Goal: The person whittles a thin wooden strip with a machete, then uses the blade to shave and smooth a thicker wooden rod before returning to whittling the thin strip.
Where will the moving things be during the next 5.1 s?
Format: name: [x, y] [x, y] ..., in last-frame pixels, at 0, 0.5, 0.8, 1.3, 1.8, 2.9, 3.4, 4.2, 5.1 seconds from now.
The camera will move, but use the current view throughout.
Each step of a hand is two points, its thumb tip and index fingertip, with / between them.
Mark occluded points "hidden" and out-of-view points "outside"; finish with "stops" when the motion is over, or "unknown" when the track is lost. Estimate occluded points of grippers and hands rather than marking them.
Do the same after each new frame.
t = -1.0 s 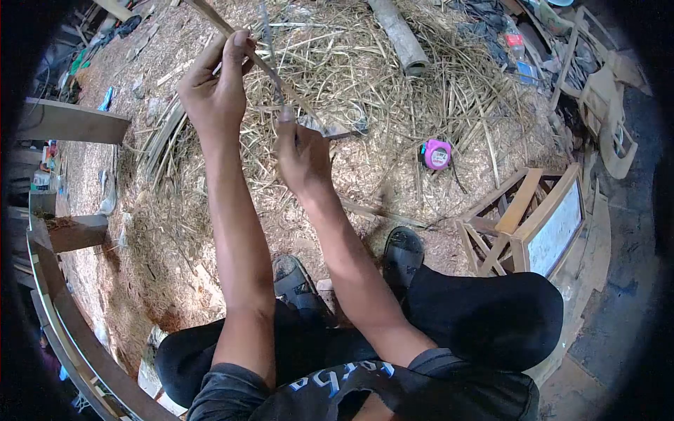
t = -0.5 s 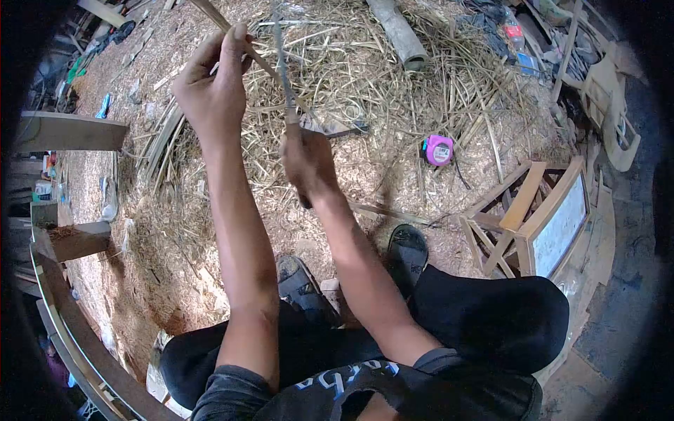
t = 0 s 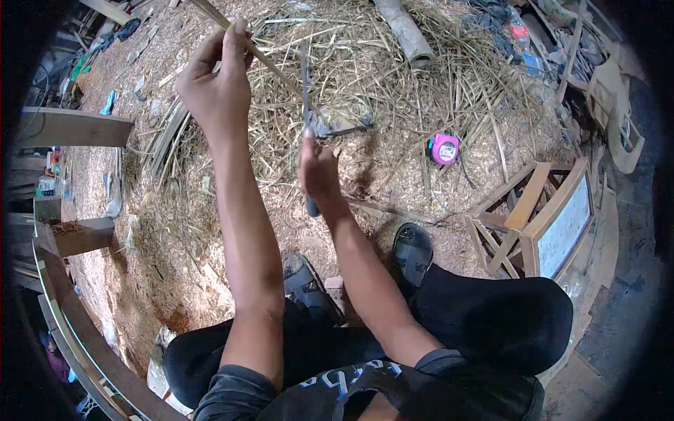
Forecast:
thin wooden strip: [256, 53] [245, 57] [247, 57] [239, 58] [241, 53] [214, 64] [229, 57] [269, 24] outside
machete with black handle: [306, 114] [304, 117] [314, 127] [296, 112] [320, 129] [330, 138] [303, 121] [336, 113] hidden
left hand: [239, 27]/[241, 25] [224, 33]/[228, 34] [228, 32]/[229, 33] [214, 39]/[219, 34] [223, 32]/[225, 27] [212, 61]/[212, 47] [225, 58]/[233, 44] [281, 53]/[288, 43] outside
right hand: [310, 134]/[301, 169] [306, 139]/[300, 168] [314, 141]/[312, 176] [297, 129]/[296, 164] [321, 140]/[312, 170] [336, 146]/[321, 175] [307, 138]/[304, 165] [327, 130]/[331, 145] outside

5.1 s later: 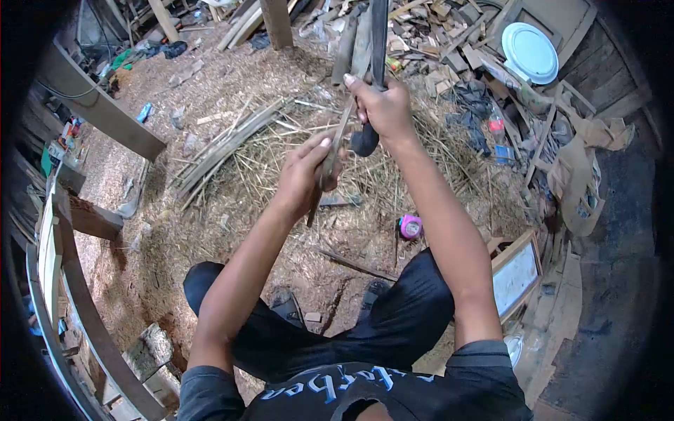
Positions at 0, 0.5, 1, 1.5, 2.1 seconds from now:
thin wooden strip: [347, 112] [348, 103] [320, 86] [336, 99] [332, 114]
machete with black handle: [378, 58] [359, 100] [293, 131] [338, 87] [346, 81]
left hand: [328, 141]/[341, 129] [316, 158]/[330, 138] [296, 151]/[308, 137] [302, 167]/[313, 143] [312, 166]/[328, 148]
right hand: [351, 81]/[356, 92] [350, 113]/[354, 122] [331, 145]/[341, 146] [359, 123]/[369, 124] [328, 117]/[332, 130]

